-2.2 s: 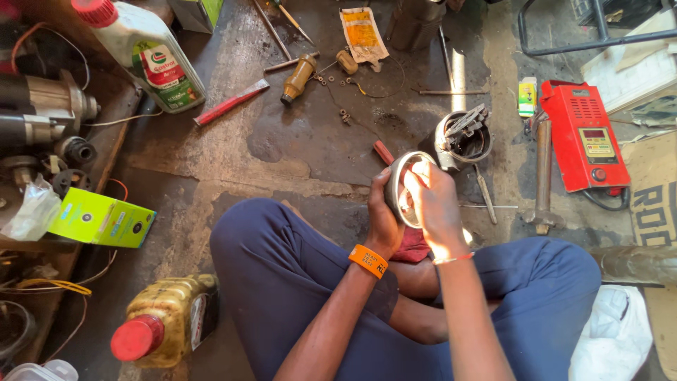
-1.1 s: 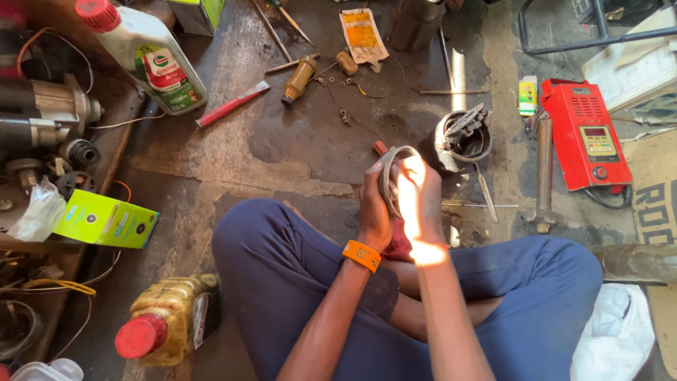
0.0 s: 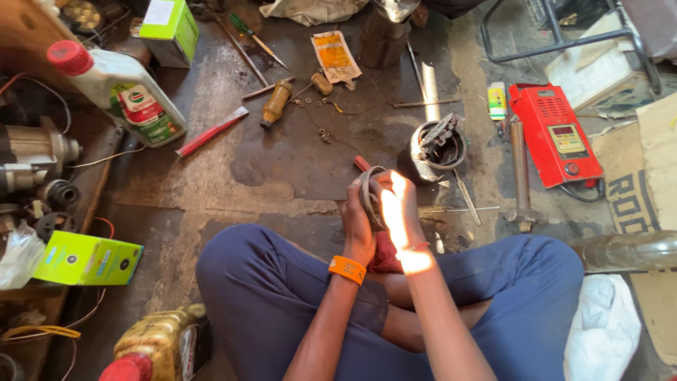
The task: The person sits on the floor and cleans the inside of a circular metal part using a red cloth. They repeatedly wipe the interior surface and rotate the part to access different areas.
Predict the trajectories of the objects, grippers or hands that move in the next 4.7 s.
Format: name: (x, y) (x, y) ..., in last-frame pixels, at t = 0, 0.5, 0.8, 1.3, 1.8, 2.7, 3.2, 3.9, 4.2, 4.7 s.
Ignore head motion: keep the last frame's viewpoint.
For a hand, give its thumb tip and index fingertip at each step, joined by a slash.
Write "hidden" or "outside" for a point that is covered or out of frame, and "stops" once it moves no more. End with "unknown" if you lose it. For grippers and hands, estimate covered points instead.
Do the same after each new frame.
round metal end cap: (376, 196) (368, 202) (365, 202) (367, 203) (373, 206) (383, 201) (386, 193) (400, 204) (404, 204) (409, 209)
small dark piece of sandpaper: hidden hidden hidden hidden hidden (518, 226) (516, 229) (472, 191) (452, 193) (454, 187)
left hand: (352, 179)/(370, 191) (346, 187)/(365, 190) (344, 185)/(365, 187) (346, 188)/(363, 188) (352, 187)/(372, 188) (356, 185)/(381, 182) (347, 178)/(383, 168) (362, 179)/(395, 176) (366, 179)/(399, 177) (369, 182)/(407, 182)
right hand: (373, 185)/(370, 189) (368, 186)/(368, 192) (358, 195)/(357, 195) (358, 194)/(360, 198) (372, 185)/(372, 189) (569, 212)/(562, 221) (549, 205)/(529, 210) (474, 187)/(468, 178) (451, 188)/(440, 182) (453, 192)/(452, 179)

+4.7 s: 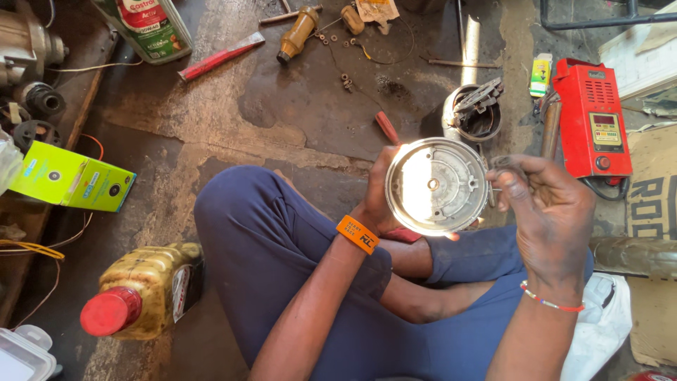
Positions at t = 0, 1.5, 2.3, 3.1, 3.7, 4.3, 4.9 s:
round metal end cap: (437, 185) (418, 174) (408, 167) (402, 160) (410, 158) (412, 154) (403, 152)
small dark piece of sandpaper: (504, 171) (424, 179) hidden hidden (579, 175) (474, 175) hidden
left hand: (397, 148)/(441, 154) (392, 146)/(422, 152) (382, 143)/(404, 153) (378, 138)/(397, 146) (369, 136)/(403, 129) (368, 126)/(399, 121) (372, 131)/(392, 138)
right hand: (502, 177)/(503, 161) (411, 177)/(412, 166) (390, 166)/(397, 158) (384, 162)/(389, 166) (589, 172)/(579, 181) (482, 185)/(473, 157) (394, 153)/(386, 149)

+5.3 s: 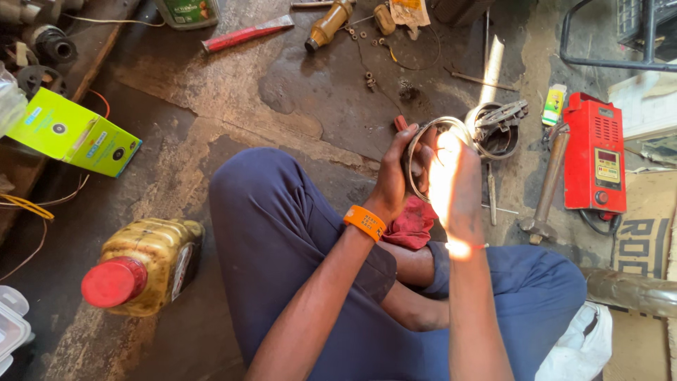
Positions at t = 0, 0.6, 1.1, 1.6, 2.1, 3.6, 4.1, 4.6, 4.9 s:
round metal end cap: (436, 157) (434, 163) (435, 166) (439, 167) (433, 166) (424, 160) (415, 156) (415, 158) (419, 160)
left hand: (409, 128)/(424, 154) (409, 132)/(431, 138) (410, 134)/(435, 139) (413, 134)/(435, 137) (412, 137)/(425, 162) (393, 128)/(407, 142) (383, 130)/(404, 133) (386, 137)/(408, 141) (388, 137)/(408, 143)
right hand: (433, 146)/(433, 161) (438, 156)/(430, 152) (459, 184)/(457, 172) (468, 168)/(448, 177) (422, 169)/(426, 174) (409, 153)/(408, 159) (402, 151)/(401, 155) (408, 154)/(406, 150) (410, 160)/(410, 164)

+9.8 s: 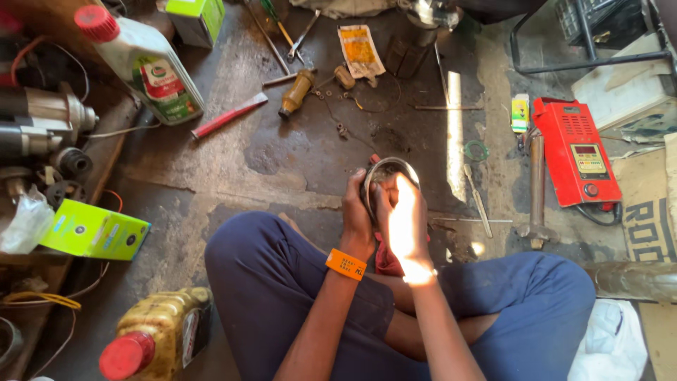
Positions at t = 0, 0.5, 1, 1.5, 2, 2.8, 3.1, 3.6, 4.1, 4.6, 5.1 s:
round metal end cap: (389, 186) (385, 188) (381, 188) (377, 184) (383, 186) (388, 186) (374, 182) stops
left hand: (359, 172)/(384, 181) (353, 177)/(374, 179) (348, 173)/(369, 179) (345, 175)/(367, 179) (354, 174)/(374, 173) (361, 169)/(384, 179) (334, 166)/(361, 159) (341, 174)/(357, 177) (343, 176)/(363, 176) (343, 173)/(365, 171) (343, 174)/(362, 181)
right hand: (376, 188)/(375, 193) (373, 188)/(376, 194) (368, 191)/(371, 196) (369, 189)/(373, 192) (378, 184)/(381, 190) (388, 179)/(388, 187) (438, 164)/(432, 170) (363, 187)/(368, 184) (364, 187)/(368, 191) (367, 187)/(370, 191) (362, 188)/(365, 189)

